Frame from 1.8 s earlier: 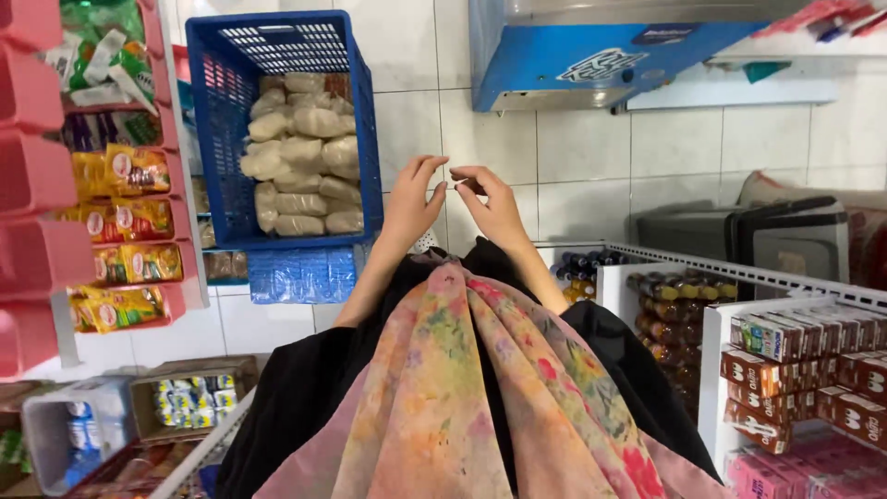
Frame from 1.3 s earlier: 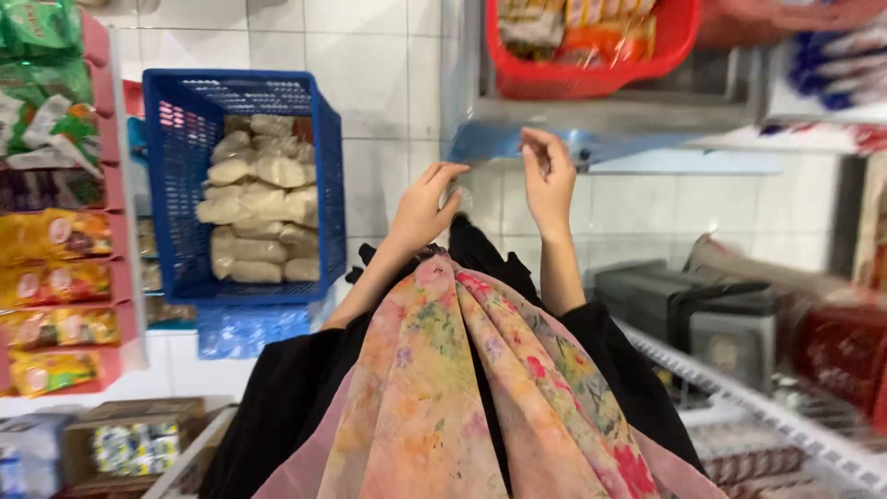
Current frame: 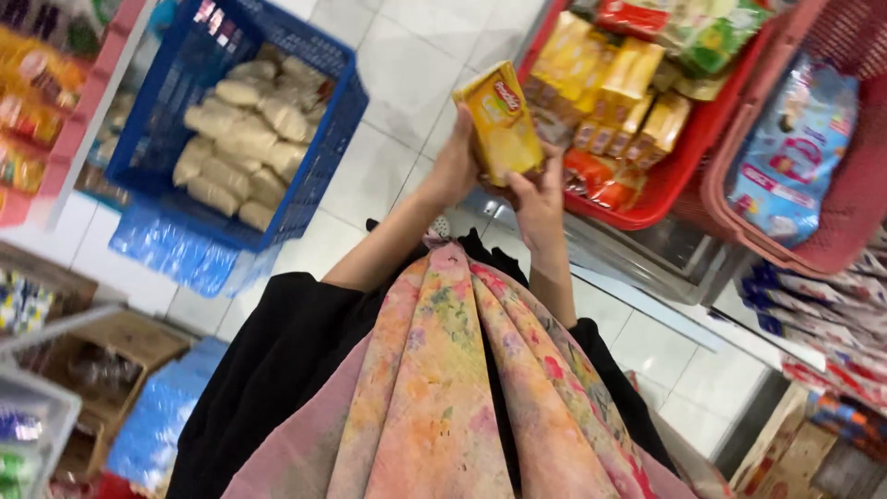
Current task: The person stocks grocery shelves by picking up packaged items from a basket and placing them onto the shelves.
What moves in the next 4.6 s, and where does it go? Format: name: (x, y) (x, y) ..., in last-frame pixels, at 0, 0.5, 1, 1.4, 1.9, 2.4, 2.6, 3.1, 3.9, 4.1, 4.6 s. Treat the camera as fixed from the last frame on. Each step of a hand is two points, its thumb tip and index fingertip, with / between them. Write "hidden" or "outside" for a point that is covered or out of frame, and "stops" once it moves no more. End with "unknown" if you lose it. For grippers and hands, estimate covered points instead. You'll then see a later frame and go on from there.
yellow cheese box: (500, 125) (291, 315) (152, 496) outside outside outside outside outside outside outside hidden
left hand: (460, 110)/(514, 109) (268, 307)/(293, 280) outside/(121, 467) outside outside outside outside outside outside outside (113, 469)/(114, 442)
right hand: (514, 171)/(531, 138) (240, 357)/(213, 308) outside outside outside outside outside outside outside outside (175, 465)/(178, 449)

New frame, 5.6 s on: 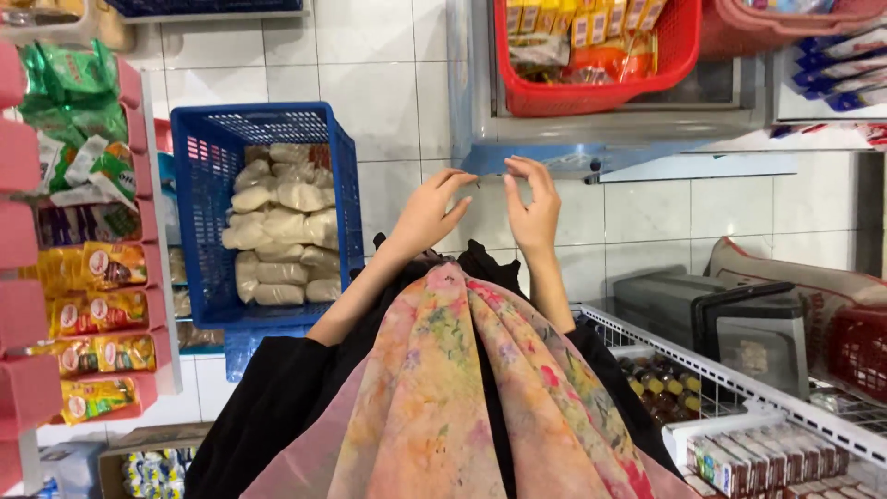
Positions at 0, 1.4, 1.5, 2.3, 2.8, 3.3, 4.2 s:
yellow cheese box: hidden (480, 34) (447, 94) (387, 470) outside outside outside
left hand: (467, 198)/(472, 176) (441, 61)/(453, 8) (407, 114)/(420, 68) outside/(359, 477) outside outside outside
right hand: (509, 178)/(511, 162) (528, 39)/(523, 14) (484, 98)/(475, 63) outside outside outside outside

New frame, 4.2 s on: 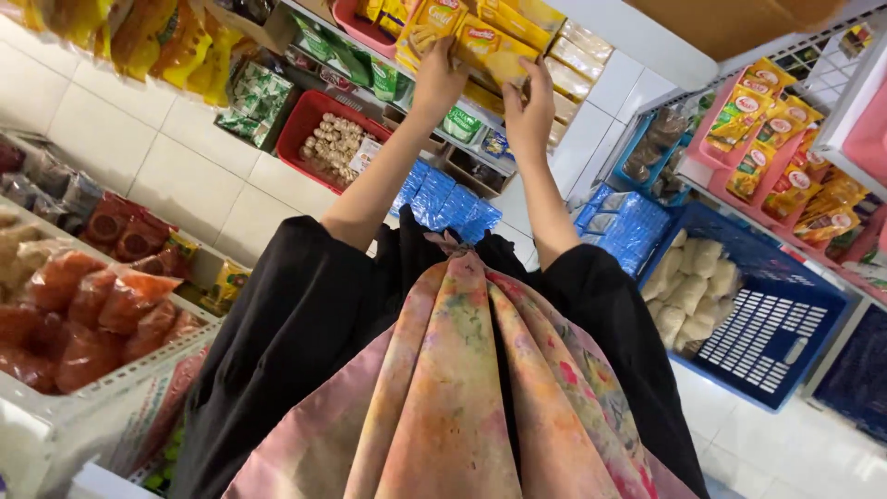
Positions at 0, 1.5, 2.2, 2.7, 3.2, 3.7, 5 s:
left hand: (462, 62)/(450, 33) (664, 408)/(691, 406) outside outside outside outside outside
right hand: (506, 84)/(525, 56) (675, 430)/(697, 426) outside outside outside outside outside

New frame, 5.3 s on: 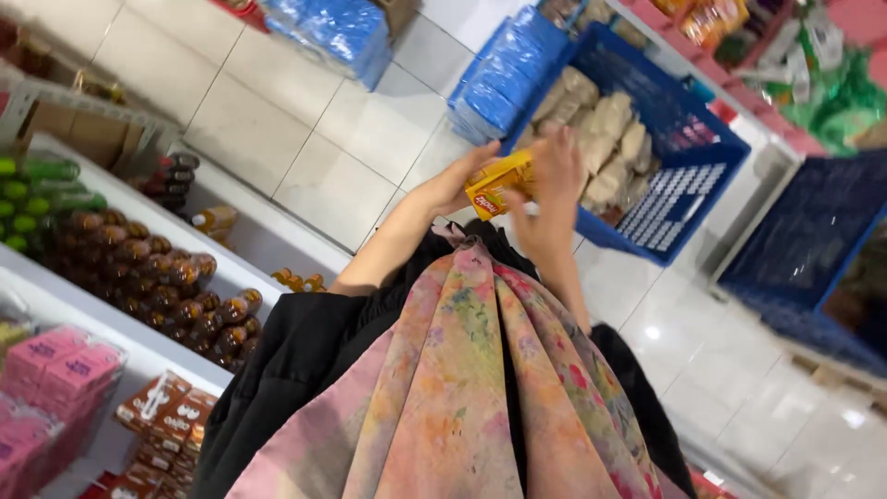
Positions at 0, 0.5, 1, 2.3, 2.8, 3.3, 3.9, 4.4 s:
yellow cheese box: (504, 184) (381, 21) outside outside outside outside hidden hidden
left hand: (492, 146)/(524, 170) (313, 25)/(369, 27) outside outside outside outside (444, 67)/(470, 58) (544, 142)/(564, 142)
right hand: (508, 186)/(538, 138) (414, 18)/outside outside outside outside (396, 27)/(414, 18) (459, 162)/(488, 161) (528, 226)/(554, 232)

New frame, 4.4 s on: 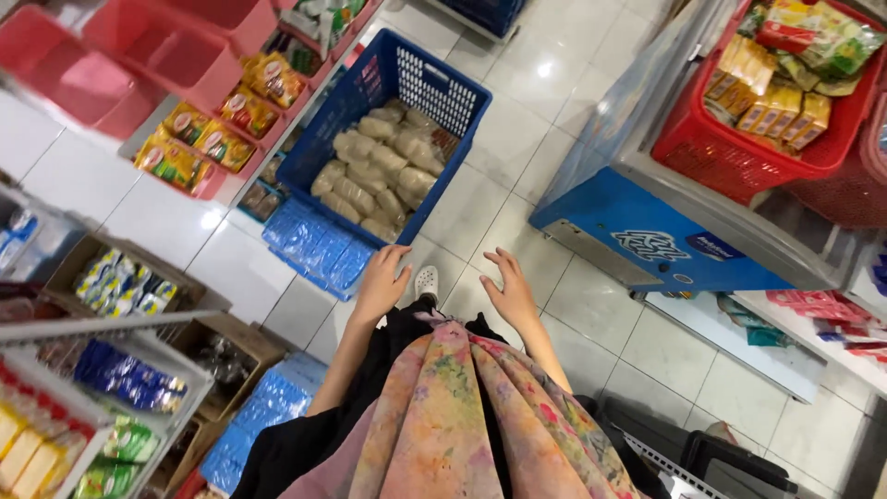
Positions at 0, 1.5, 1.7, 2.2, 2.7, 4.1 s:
yellow cheese box: hidden (790, 55) (790, 55) (779, 56) (728, 88) (296, 459)
left hand: (409, 267)/(407, 249) (644, 128)/(652, 109) (711, 121)/(727, 99) (700, 129)/(733, 103) (714, 92)/(711, 78) (287, 489)/(286, 461)
right hand: (482, 278)/(486, 253) (719, 90)/(728, 71) (777, 79)/(792, 61) (757, 82)/(776, 66) (770, 80)/(763, 76) (348, 435)/(309, 412)

